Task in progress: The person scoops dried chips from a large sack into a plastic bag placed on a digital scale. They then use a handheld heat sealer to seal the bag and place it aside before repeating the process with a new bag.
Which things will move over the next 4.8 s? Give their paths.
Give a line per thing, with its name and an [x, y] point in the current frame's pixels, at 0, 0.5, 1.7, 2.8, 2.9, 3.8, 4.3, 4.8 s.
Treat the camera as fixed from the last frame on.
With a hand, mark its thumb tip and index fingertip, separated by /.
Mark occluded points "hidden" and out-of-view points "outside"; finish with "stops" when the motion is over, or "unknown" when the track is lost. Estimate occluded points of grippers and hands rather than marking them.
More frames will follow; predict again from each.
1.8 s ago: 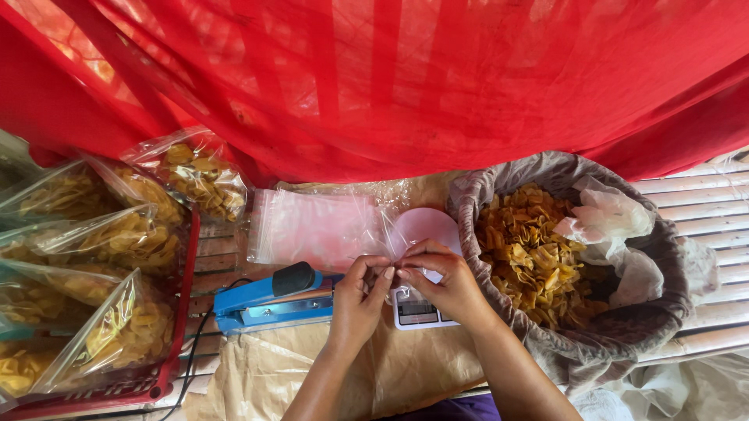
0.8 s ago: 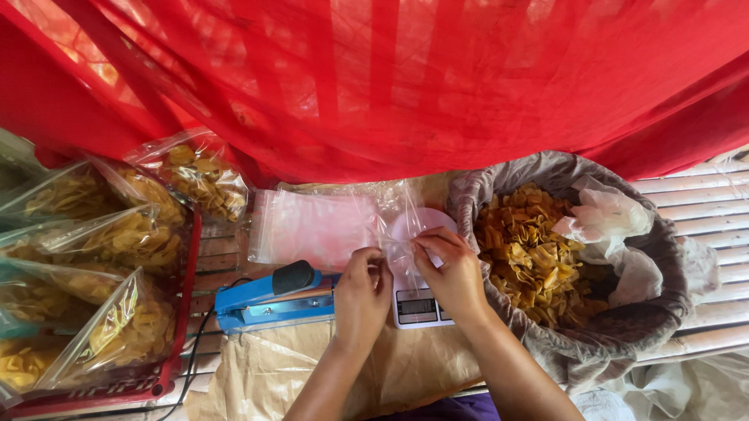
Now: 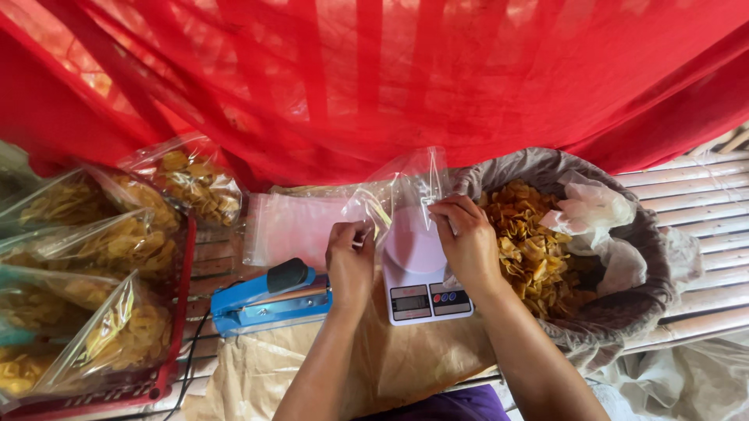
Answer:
clear zip bag: [400, 196] [403, 199] [396, 215] [380, 219] [379, 220] [344, 229] [359, 225] [337, 208]
left hand: [371, 230]/[368, 223] [360, 226]/[362, 229] [339, 243]/[341, 243] [320, 246]/[315, 243] [317, 248]/[313, 243] [405, 263]/[397, 208] [409, 254]/[393, 205] [411, 221]/[419, 172]
right hand: [435, 217]/[432, 210] [436, 219]/[450, 197] [446, 209]/[446, 206] [437, 221]/[433, 219] [435, 224]/[430, 222] [395, 245]/[389, 226] [432, 235]/[423, 222] [465, 248]/[454, 222]

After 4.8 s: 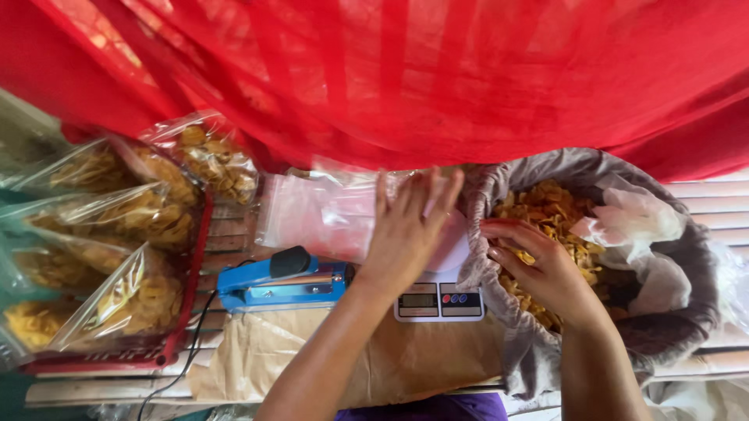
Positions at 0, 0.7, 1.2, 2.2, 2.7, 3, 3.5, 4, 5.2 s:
printed pack of small plastic bags: [731, 281] [731, 281] outside [596, 198] [460, 172] [456, 187] [467, 204] [383, 181] [399, 198]
translucent grayish plastic bag: hidden [729, 321] [727, 266] [675, 260] [646, 236] outside outside stops
small clear plastic bag: hidden hidden hidden hidden hidden hidden hidden [457, 176] [466, 244]
left hand: [438, 222]/[452, 172] [417, 235]/[404, 171] [457, 253]/[447, 191] [563, 200]/[548, 186] [431, 179]/[427, 161] [427, 190]/[424, 174] [441, 210]/[441, 198] [364, 181]/[337, 178] [447, 249]/[443, 245]
right hand: [493, 256]/[484, 228] outside [709, 272]/outside [623, 217]/[644, 181] [593, 268]/[598, 226] outside [530, 221]/[540, 181] [481, 182]/[476, 174] [488, 256]/[475, 246]

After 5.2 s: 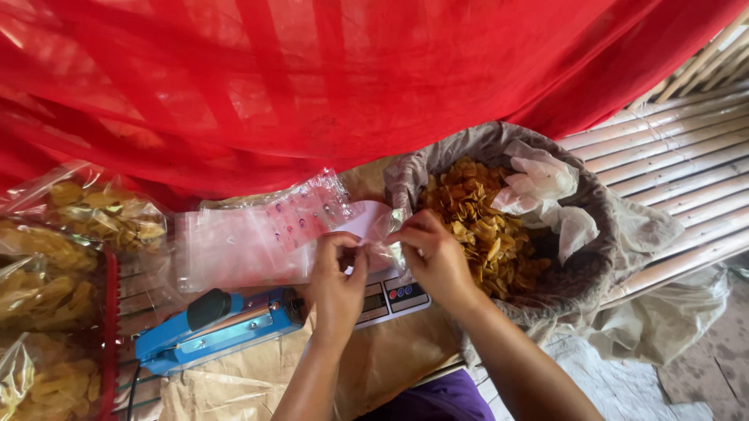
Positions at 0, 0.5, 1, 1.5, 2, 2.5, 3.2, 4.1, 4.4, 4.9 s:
small clear plastic bag: [380, 240] [409, 235] [406, 243] [396, 239] [380, 234] [380, 230] [385, 237] [383, 240] [385, 235] [400, 238]
crumpled white plastic: [537, 187] [537, 187] [537, 187] [537, 187] [572, 199] [505, 155] [512, 156] stops
yellow dried chip: hidden hidden [419, 225] [406, 230] [393, 236] [380, 241] [384, 249] [382, 253] [386, 249] [402, 251]
left hand: [364, 250]/[359, 247] [401, 228]/[400, 223] [396, 225]/[390, 220] [382, 226]/[379, 218] [361, 215]/[367, 200] [364, 220]/[368, 197] [374, 230]/[376, 206] [370, 229]/[373, 206] [372, 223]/[377, 201] [387, 236]/[393, 206]
right hand: [404, 246]/[389, 240] [491, 242]/[503, 228] [416, 233]/[430, 228] [483, 205]/[483, 188] [596, 196]/[597, 180] [526, 179]/[508, 142] [481, 248]/[490, 200] [497, 215]/[492, 202] [486, 223]/[490, 218] [407, 216]/[416, 210]

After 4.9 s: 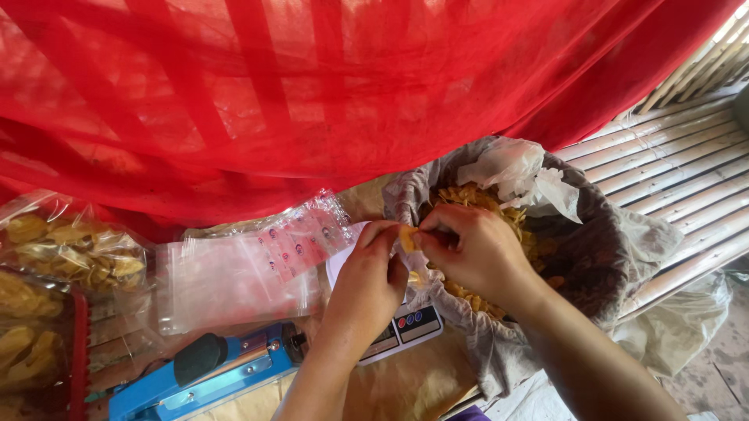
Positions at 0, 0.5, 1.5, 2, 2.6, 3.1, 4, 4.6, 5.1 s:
small clear plastic bag: [412, 263] [405, 254] [413, 263] [409, 257] [414, 259] [421, 266] [398, 249] [401, 252] [403, 254]
yellow dried chip: [407, 237] [409, 265] hidden hidden hidden hidden hidden hidden hidden
yellow dried chip: hidden hidden [408, 241] [392, 247] hidden hidden hidden hidden hidden
yellow dried chip: hidden hidden hidden hidden hidden hidden hidden [457, 224] [428, 230]
left hand: [397, 262]/[401, 230] [394, 258]/[393, 221] [401, 263]/[399, 227] [396, 258]/[389, 220] [404, 259]/[399, 224] [412, 262]/[405, 229] [389, 253]/[382, 218] [390, 255]/[384, 220] [392, 257]/[388, 223]
right hand: [419, 240]/[427, 233] [433, 234]/[441, 225] [425, 240]/[435, 233] [417, 243]/[426, 235] [479, 244]/[476, 233] [428, 258]/[424, 247] [458, 229]/[458, 211] [462, 221]/[457, 213] [442, 227]/[434, 214]

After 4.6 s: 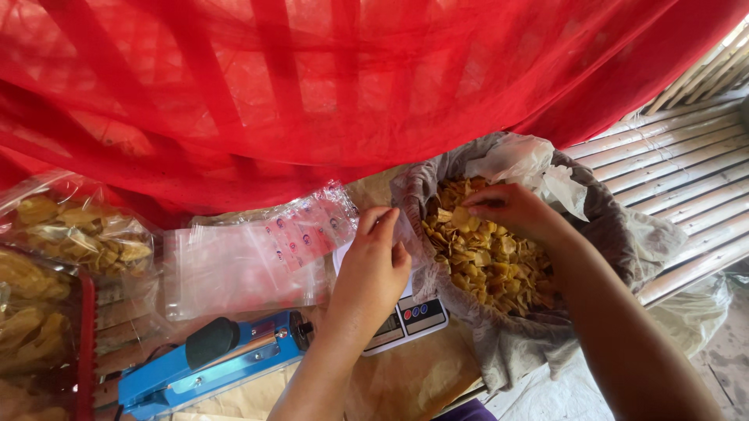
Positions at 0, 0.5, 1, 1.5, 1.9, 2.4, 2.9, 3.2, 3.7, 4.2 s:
small clear plastic bag: [410, 243] [411, 246] [400, 240] [402, 240] [422, 246] [406, 243] [398, 242] [399, 241] [387, 238] [380, 227]
yellow dried chip: [463, 218] [437, 222] hidden hidden hidden hidden hidden hidden hidden hidden
yellow dried chip: hidden hidden hidden hidden [494, 211] [408, 246] [399, 246] [399, 246] hidden hidden
yellow dried chip: hidden hidden hidden hidden hidden hidden [441, 223] [410, 210] [389, 244] hidden
left hand: [398, 246]/[393, 211] [400, 249]/[397, 214] [396, 245]/[393, 210] [395, 243]/[387, 208] [416, 254]/[411, 216] [403, 251]/[398, 213] [392, 248]/[386, 212] [395, 244]/[388, 211] [378, 237]/[375, 202] [373, 230]/[369, 199]
right hand: [469, 215]/[464, 207] [451, 219]/[443, 206] [403, 238]/[400, 226] [505, 241]/[517, 228] [498, 222]/[501, 212] [430, 227]/[428, 213] [444, 222]/[442, 218] [424, 212]/[423, 203] [412, 252]/[398, 240] [466, 265]/[454, 254]

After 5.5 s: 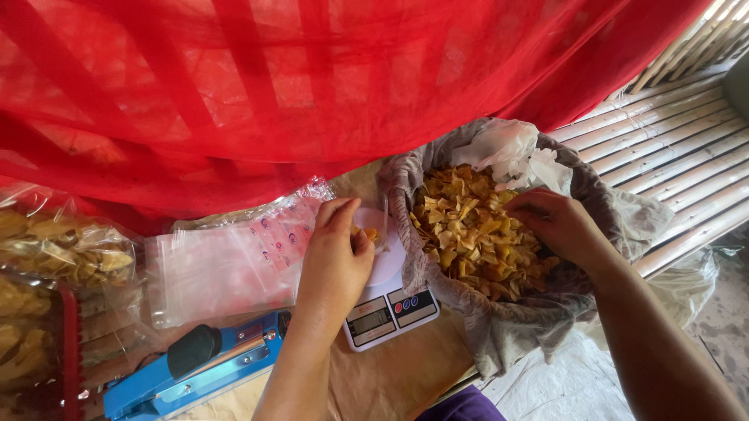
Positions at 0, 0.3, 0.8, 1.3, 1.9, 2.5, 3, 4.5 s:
right hand: [512, 218]/[505, 206] [490, 239]/[481, 216] [491, 240]/[500, 233] [407, 222]/[411, 208] [445, 240]/[431, 223] [495, 222]/[481, 207] [478, 244]/[462, 225] [483, 228]/[480, 219]

